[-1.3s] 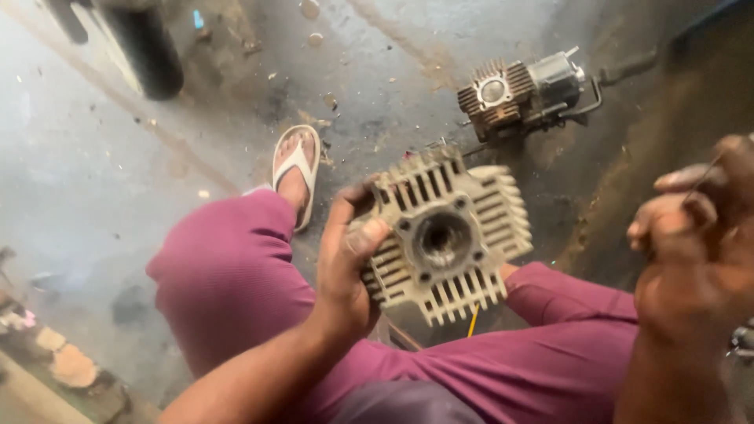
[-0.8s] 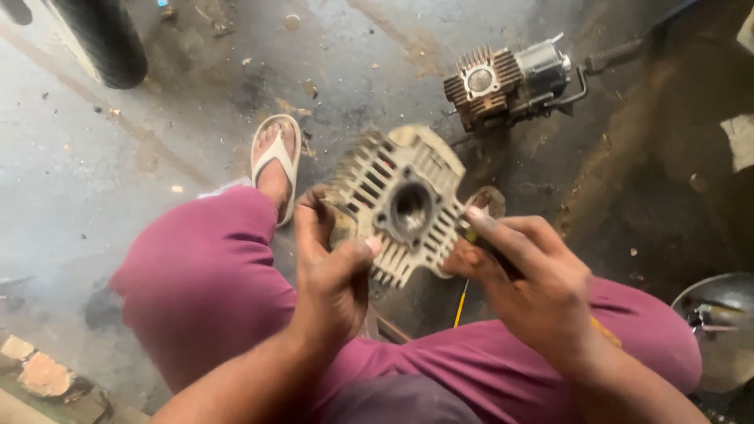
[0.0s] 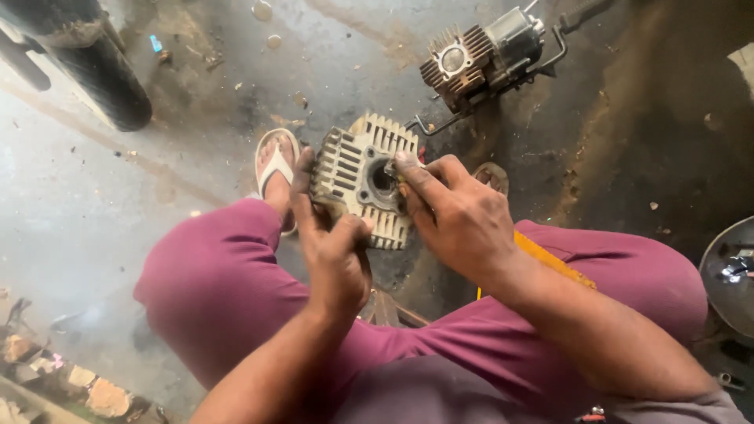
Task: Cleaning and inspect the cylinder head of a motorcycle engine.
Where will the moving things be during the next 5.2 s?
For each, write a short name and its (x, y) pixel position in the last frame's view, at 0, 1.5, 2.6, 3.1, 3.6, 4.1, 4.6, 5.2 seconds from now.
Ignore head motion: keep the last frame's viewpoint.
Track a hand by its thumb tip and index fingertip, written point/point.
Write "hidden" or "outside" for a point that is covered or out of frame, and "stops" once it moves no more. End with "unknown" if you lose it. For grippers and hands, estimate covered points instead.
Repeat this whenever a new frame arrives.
finned metal cylinder head: (371, 180) (397, 220) (409, 256) (415, 256) (416, 253) (416, 248) stops
yellow and black hacksaw blade: (524, 244) (574, 219) (579, 231) (601, 211) (577, 155) (568, 163) (571, 174) (559, 162)
left hand: (356, 223)/(308, 150) (347, 213)/(369, 163) (364, 230)/(400, 187) (370, 230)/(408, 188) (369, 229)/(408, 187) (368, 229)/(404, 183) (365, 229)/(397, 179) (363, 231)/(397, 179)
right hand: (408, 194)/(399, 158) (438, 226)/(418, 196) (448, 251)/(425, 226) (444, 246)/(424, 229) (441, 241)/(414, 232) (439, 241)/(413, 228) (444, 236)/(411, 220) (435, 241)/(404, 232)

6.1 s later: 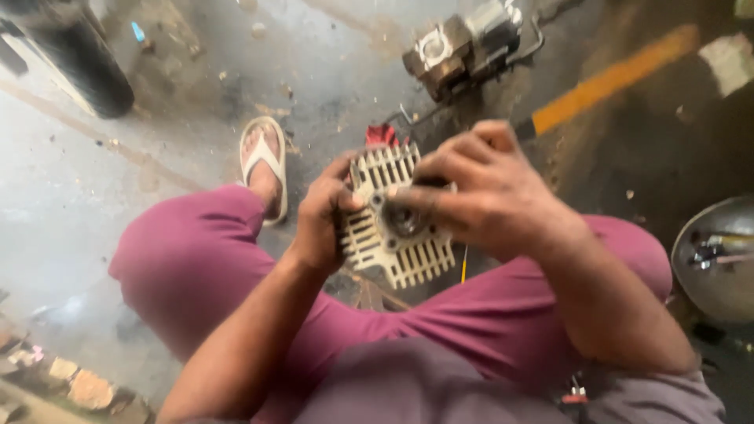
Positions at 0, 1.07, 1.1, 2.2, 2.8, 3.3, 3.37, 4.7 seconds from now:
finned metal cylinder head: (398, 216) (375, 185) (372, 182) (380, 208) (391, 221) (395, 221) (396, 223) (382, 197)
yellow and black hacksaw blade: (547, 119) (565, 206) (567, 208) (540, 162) (527, 133) (528, 136) (531, 146) hidden
left hand: (347, 198)/(382, 152) (326, 196)/(330, 134) (327, 196)/(329, 133) (340, 180)/(361, 163) (352, 189)/(375, 173) (359, 195)/(376, 166) (360, 196)/(378, 166) (315, 195)/(352, 136)
right hand: (418, 220)/(387, 202) (427, 208)/(403, 168) (428, 209)/(404, 168) (411, 202)/(380, 184) (425, 213)/(393, 204) (437, 209)/(402, 207) (442, 217)/(404, 211) (473, 199)/(474, 151)

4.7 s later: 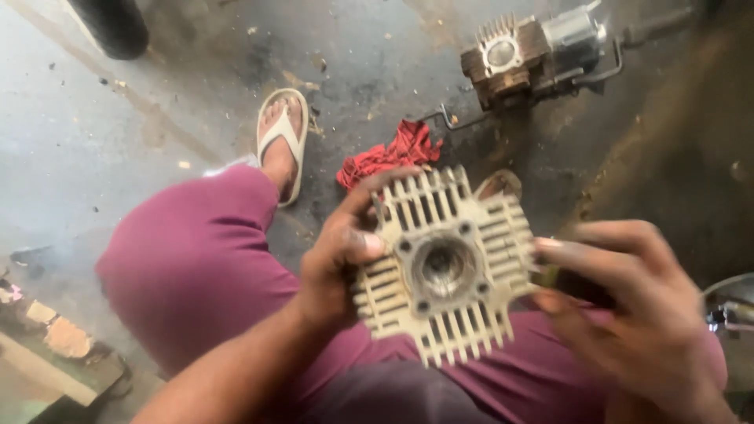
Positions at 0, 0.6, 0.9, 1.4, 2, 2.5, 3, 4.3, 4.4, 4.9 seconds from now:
finned metal cylinder head: (442, 265) (441, 247) (438, 254) (438, 260) (436, 260) (442, 285) (439, 287) (449, 297) (442, 289) (427, 267)
yellow and black hacksaw blade: hidden (660, 342) (664, 349) (660, 354) (629, 343) (632, 313) (662, 224) (648, 206) (643, 225) (666, 250)
left hand: (365, 252)/(415, 175) (385, 254)/(407, 168) (382, 245)/(410, 177) (386, 241)/(415, 182) (386, 240)/(416, 188) (398, 249)/(437, 204) (390, 245)/(437, 204) (399, 262)/(450, 210) (396, 262)/(444, 201) (370, 256)/(413, 184)
right hand: (551, 290)/(569, 236) (496, 271)/(487, 241) (494, 277)/(479, 245) (491, 286)/(469, 253) (480, 281)/(467, 254) (482, 280)/(462, 254) (484, 275)/(458, 270) (483, 287)/(457, 292) (481, 294)/(460, 295) (464, 292)/(461, 282)

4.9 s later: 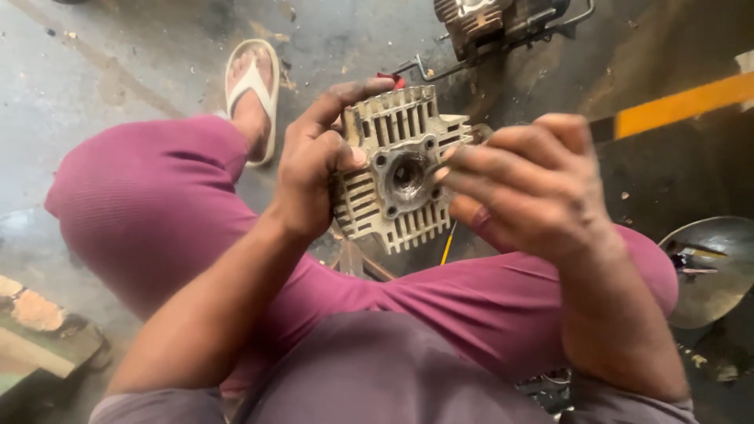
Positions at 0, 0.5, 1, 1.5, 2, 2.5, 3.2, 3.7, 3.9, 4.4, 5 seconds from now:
finned metal cylinder head: (403, 171) (395, 169) (398, 179) (399, 172) (398, 161) (392, 147) (392, 135) (398, 119) (393, 113) (397, 119) (402, 157)
yellow and black hacksaw blade: (628, 121) (617, 125) (610, 118) (596, 126) (606, 169) (582, 171) (567, 169) (557, 176) (550, 180) (536, 188) (663, 172)
left hand: (345, 158)/(385, 87) (340, 154)/(380, 87) (348, 156)/(388, 94) (343, 155)/(380, 88) (332, 147)/(363, 79) (331, 151)/(351, 69) (341, 151)/(347, 64) (353, 155)/(338, 61) (358, 161)/(326, 66) (378, 164)/(337, 68) (298, 156)/(341, 53)
right hand: (440, 193)/(437, 184) (440, 193)/(432, 180) (441, 200)/(433, 184) (445, 200)/(426, 191) (450, 199)/(427, 184) (446, 193)/(418, 169) (448, 192)/(415, 162) (449, 179)/(420, 149) (448, 179)/(418, 147) (449, 163)/(429, 127) (553, 83)/(554, 58)

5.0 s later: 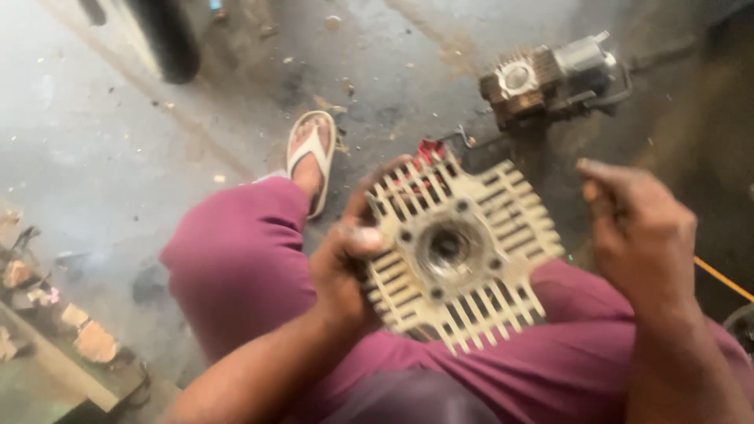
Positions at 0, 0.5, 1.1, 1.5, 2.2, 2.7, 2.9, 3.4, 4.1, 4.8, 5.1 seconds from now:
finned metal cylinder head: (454, 250) (354, 168) (342, 180) (351, 188) (396, 197) (380, 202) (379, 206) (390, 213) (514, 274) (531, 260) (520, 253)
yellow and black hacksaw blade: (705, 266) (637, 193) (657, 134) stops
red cloth rag: (422, 163) (422, 163) (413, 182) (471, 130) (444, 201) (439, 123) (423, 163) (429, 299) (402, 302) stops
left hand: (370, 245)/(406, 163) (322, 206)/(299, 141) (319, 203)/(281, 143) (328, 220)/(292, 137) (382, 246)/(365, 159) (363, 232)/(360, 147) (355, 225)/(350, 148) (336, 236)/(339, 145) (476, 285)/(462, 196) (448, 241)/(441, 211) (463, 263)/(472, 245)
right hand: (584, 189)/(584, 168) (531, 210)/(530, 191) (420, 180)/(431, 178) (501, 144)/(499, 135) (420, 257)/(419, 220) (386, 253)/(398, 175) (393, 254)/(383, 216) (473, 341)/(457, 334) (517, 317)/(551, 251) (538, 299)/(575, 235) (520, 295)/(580, 236)

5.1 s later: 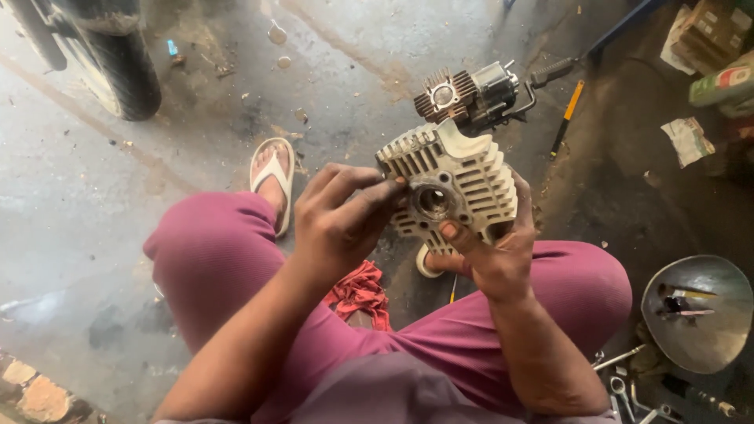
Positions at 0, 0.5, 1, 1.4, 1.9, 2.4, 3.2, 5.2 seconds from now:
finned metal cylinder head: (445, 192) (458, 191) (457, 181) (456, 199) (456, 101) (437, 78) (440, 78) (439, 96)
left hand: (396, 200)/(397, 176) (370, 192)/(380, 179) (398, 218)/(422, 169) (424, 215)/(429, 173) (433, 111)/(423, 101) (420, 93)/(414, 88) (450, 117)/(426, 70) (345, 198)/(345, 179)
right hand: (449, 226)/(489, 170) (473, 217)/(479, 172) (440, 243)/(462, 207) (533, 224)/(537, 169) (476, 109)/(478, 83) (463, 78)/(462, 59) (506, 79)/(513, 69) (550, 293)/(553, 295)

